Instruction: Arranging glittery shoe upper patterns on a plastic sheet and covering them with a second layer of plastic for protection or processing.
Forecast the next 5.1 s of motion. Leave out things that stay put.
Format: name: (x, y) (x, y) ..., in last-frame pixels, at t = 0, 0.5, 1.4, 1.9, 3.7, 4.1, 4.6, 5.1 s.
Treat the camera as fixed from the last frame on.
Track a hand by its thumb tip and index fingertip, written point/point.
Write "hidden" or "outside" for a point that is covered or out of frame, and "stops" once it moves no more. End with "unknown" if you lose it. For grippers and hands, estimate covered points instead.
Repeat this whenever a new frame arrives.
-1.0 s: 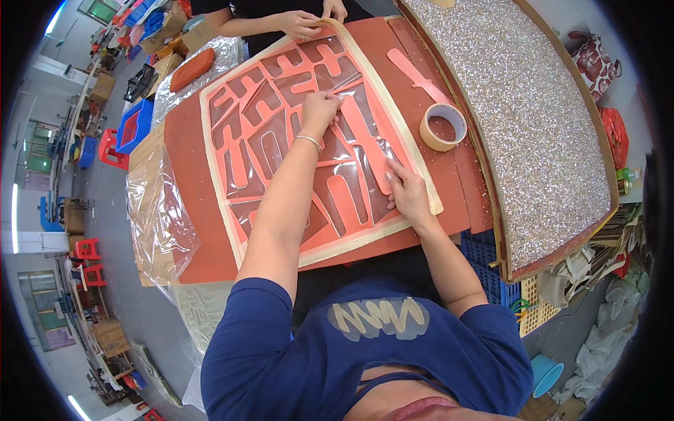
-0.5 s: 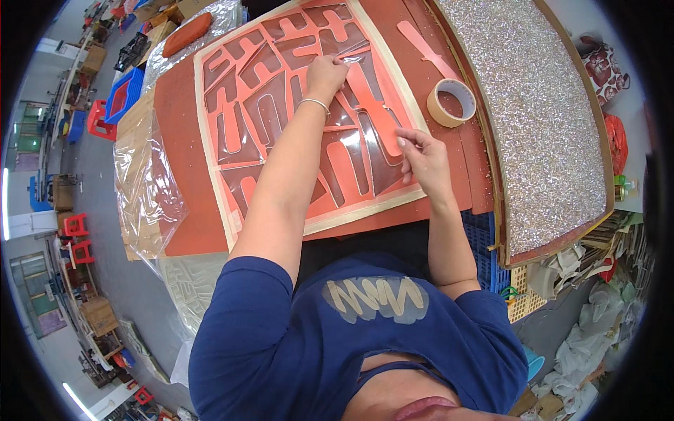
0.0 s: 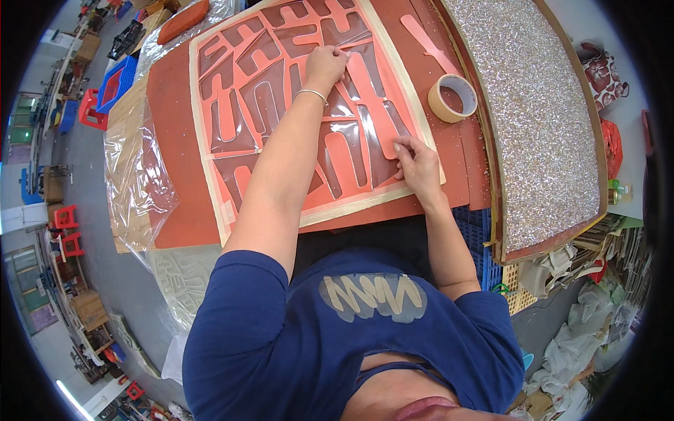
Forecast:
long pink insert strip: (372, 101) (374, 101) (376, 98) (372, 99) (374, 100) (365, 82) (374, 99) (367, 86)
long pink insert strip: (434, 51) (434, 51) (434, 51) (434, 51) (434, 51) (434, 51) (434, 51) (420, 29)
left hand: (349, 55)/(345, 63) (349, 54)/(342, 64) (344, 49)/(338, 55) (346, 51)/(339, 59) (352, 54)/(339, 55) (345, 52)/(337, 53) (322, 48)/(324, 48) (362, 161)/(365, 159)
right hand: (397, 148)/(394, 143) (405, 146)/(402, 136) (410, 144)/(408, 132) (405, 146)/(402, 137) (403, 150)/(401, 140) (374, 113)/(367, 97) (362, 60)/(363, 56) (420, 37)/(430, 35)

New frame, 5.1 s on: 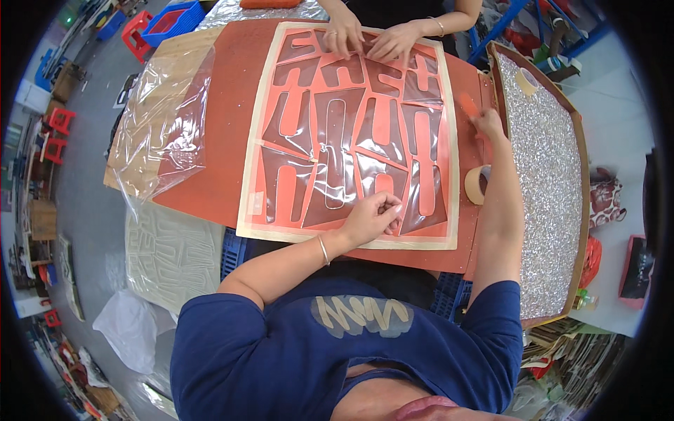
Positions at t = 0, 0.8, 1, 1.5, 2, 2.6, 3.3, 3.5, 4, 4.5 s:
long pink insert strip: (474, 113) (335, 150) stops
left hand: (399, 207)/(398, 206) (337, 177)/(343, 183) (338, 176)/(344, 182) (337, 175)/(344, 181) (339, 179)/(344, 191) (333, 199)/(343, 210) (261, 221)/(244, 205) (256, 224)/(231, 204) (239, 213)/(239, 208) (241, 207)/(246, 206)
right hand: (470, 119)/(478, 120) (339, 99)/(342, 101) (341, 99)/(343, 100) (340, 101)/(344, 101) (360, 153)/(329, 142) (333, 173)/(327, 142) (328, 166)/(338, 129) (344, 155)/(351, 127) (436, 150)/(462, 129) (325, 158)/(346, 123)

